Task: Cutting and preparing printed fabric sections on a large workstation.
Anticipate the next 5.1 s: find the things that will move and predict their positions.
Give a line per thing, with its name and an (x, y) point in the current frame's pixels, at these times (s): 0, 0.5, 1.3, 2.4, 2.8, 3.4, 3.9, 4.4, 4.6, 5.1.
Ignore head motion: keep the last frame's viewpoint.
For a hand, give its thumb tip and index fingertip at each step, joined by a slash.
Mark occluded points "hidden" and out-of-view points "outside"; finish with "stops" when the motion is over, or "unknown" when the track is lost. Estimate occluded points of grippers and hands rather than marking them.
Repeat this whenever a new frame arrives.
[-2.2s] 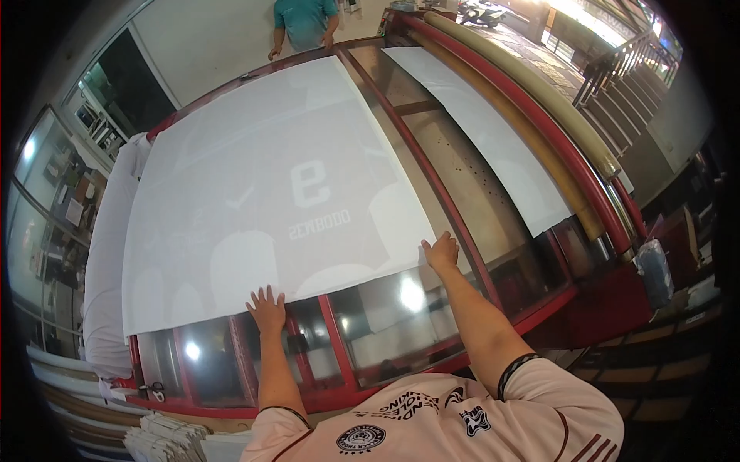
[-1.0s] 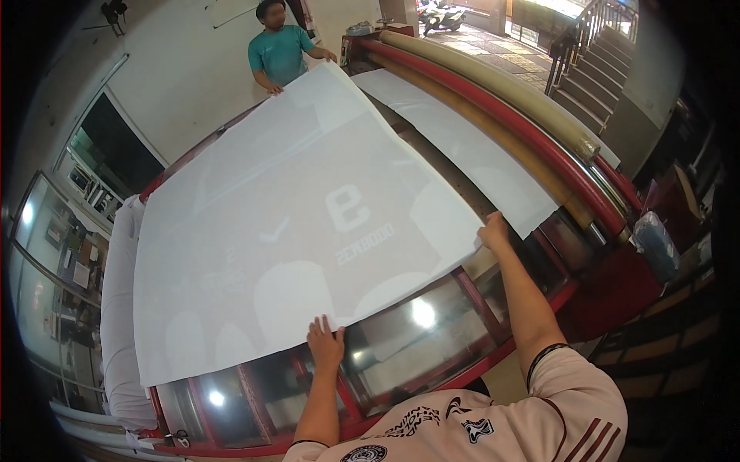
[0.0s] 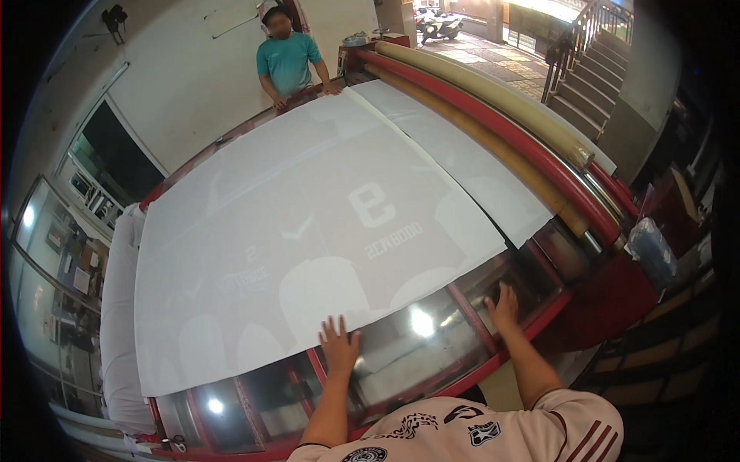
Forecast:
left hand: (359, 334)/(339, 318) (331, 347)/(311, 337) (341, 361)/(324, 350) unknown
right hand: (489, 300)/(503, 282) (485, 333)/(499, 313) (483, 331)/(500, 308) unknown

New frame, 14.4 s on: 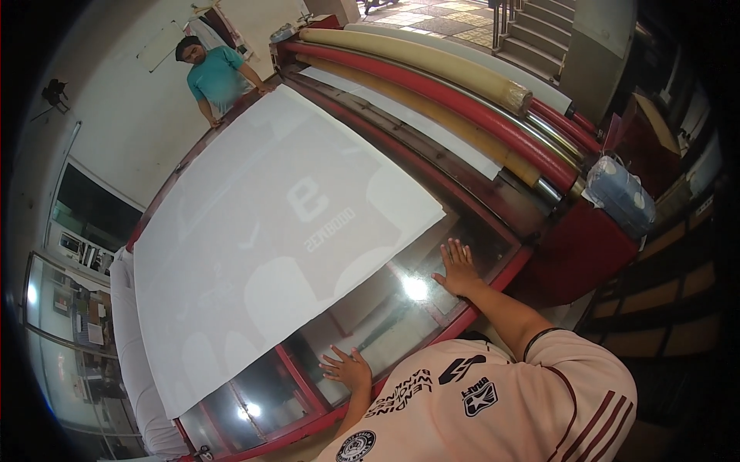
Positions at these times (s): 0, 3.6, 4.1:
large white printed sheet with number 9: (264, 229) (274, 222) (299, 205)

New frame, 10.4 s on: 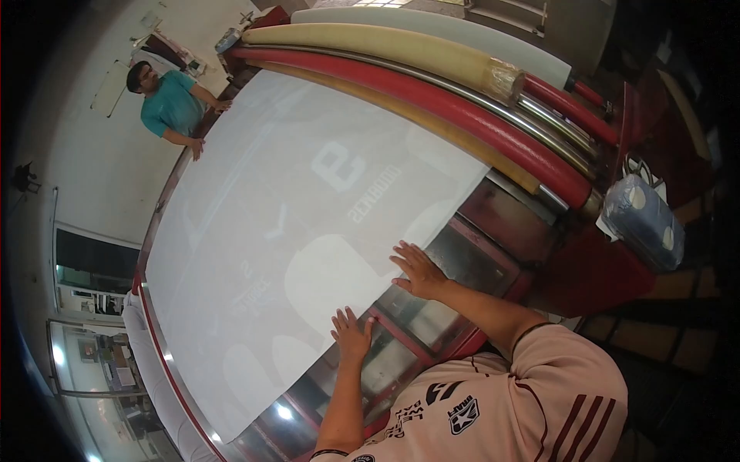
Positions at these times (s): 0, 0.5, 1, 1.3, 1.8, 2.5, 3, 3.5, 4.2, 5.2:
large white printed sheet with number 9: (287, 217) (246, 269) (213, 315) stops
long tan cardboard tube: (385, 42) (377, 38) (379, 35) (361, 33) (285, 91) (205, 290) (194, 328) (192, 348) (184, 370) (184, 373)
right hand: (394, 278)/(392, 253) (488, 94)/(505, 57) (495, 96)/(513, 61) (494, 95)/(509, 64) (413, 139)/(434, 98) (258, 358)/(290, 337) (246, 391)/(264, 378) (245, 405)/(254, 395) (241, 430)/(245, 423) (249, 434)/(242, 426)

